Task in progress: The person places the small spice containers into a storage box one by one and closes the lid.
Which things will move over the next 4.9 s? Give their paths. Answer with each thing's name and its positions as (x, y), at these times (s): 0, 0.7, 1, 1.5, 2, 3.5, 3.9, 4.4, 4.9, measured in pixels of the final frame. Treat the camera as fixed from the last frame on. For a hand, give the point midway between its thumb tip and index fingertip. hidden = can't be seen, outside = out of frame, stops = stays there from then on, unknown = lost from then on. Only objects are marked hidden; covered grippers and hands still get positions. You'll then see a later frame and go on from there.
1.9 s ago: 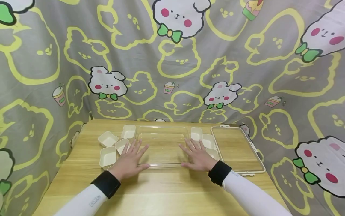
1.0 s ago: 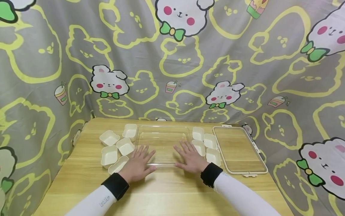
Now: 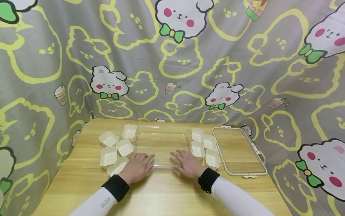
small white square spice container: (117, 167) (117, 167) (117, 167) (117, 167) hidden (123, 166) (123, 166) (126, 155) (138, 144)
left hand: (153, 162) (149, 168) (148, 168) (146, 167) (134, 163) (124, 175) (122, 173) (124, 161) (138, 151)
right hand: (172, 161) (175, 166) stops

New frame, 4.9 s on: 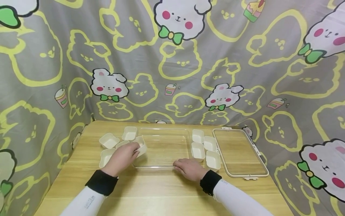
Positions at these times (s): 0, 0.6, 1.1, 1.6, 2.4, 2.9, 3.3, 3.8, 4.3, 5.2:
small white square spice container: (138, 146) (147, 140) (148, 141) (148, 143) (146, 141) (147, 139) stops
left hand: (138, 153) (147, 146) (149, 147) (147, 149) (145, 148) (146, 144) (146, 142) (147, 141) (147, 141) (140, 140)

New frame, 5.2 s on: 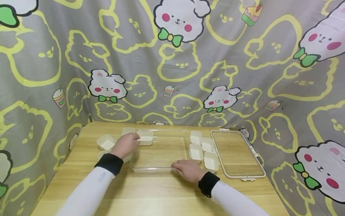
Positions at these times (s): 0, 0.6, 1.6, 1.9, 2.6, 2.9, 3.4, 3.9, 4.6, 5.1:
small white square spice container: (102, 156) (102, 156) (109, 159) (109, 159) (108, 159) (108, 159) (107, 157) (113, 149) (134, 142) (143, 143)
left hand: (139, 141) (120, 148) (111, 159) (111, 159) (110, 162) (108, 162) (107, 161) (112, 155) (134, 150) (141, 150)

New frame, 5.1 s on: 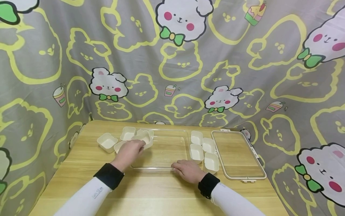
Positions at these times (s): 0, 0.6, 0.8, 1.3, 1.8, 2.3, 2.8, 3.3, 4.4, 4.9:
small white square spice container: (143, 142) (146, 147) (145, 149) (145, 151) (144, 149) stops
left hand: (141, 150) (143, 156) (142, 157) (141, 159) (141, 156) (141, 155) (142, 153) (142, 151) (115, 156) (117, 157)

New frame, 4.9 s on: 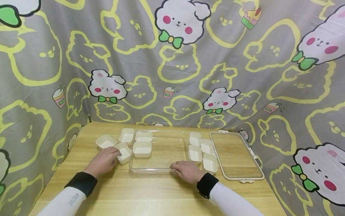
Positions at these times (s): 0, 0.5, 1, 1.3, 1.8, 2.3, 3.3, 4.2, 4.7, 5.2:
small white square spice container: (123, 153) (123, 153) (122, 154) (121, 155) (118, 159) (117, 158) (135, 148) (144, 157) (142, 160) (142, 161)
left hand: (116, 159) (117, 160) (116, 162) (116, 165) (114, 168) (114, 164) (137, 155) (144, 164) (143, 168) (142, 169)

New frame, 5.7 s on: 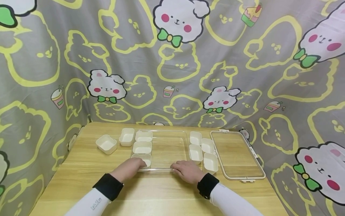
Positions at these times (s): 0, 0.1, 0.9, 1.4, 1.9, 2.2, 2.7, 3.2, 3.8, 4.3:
small white square spice container: (106, 144) (106, 144) (106, 144) (106, 144) (106, 144) (106, 144) (107, 145) (106, 145) (106, 147) (103, 153)
left hand: (143, 169) (142, 170) (141, 166) (136, 158) (120, 147) (112, 147) (105, 150) (104, 151) (105, 154) (105, 159)

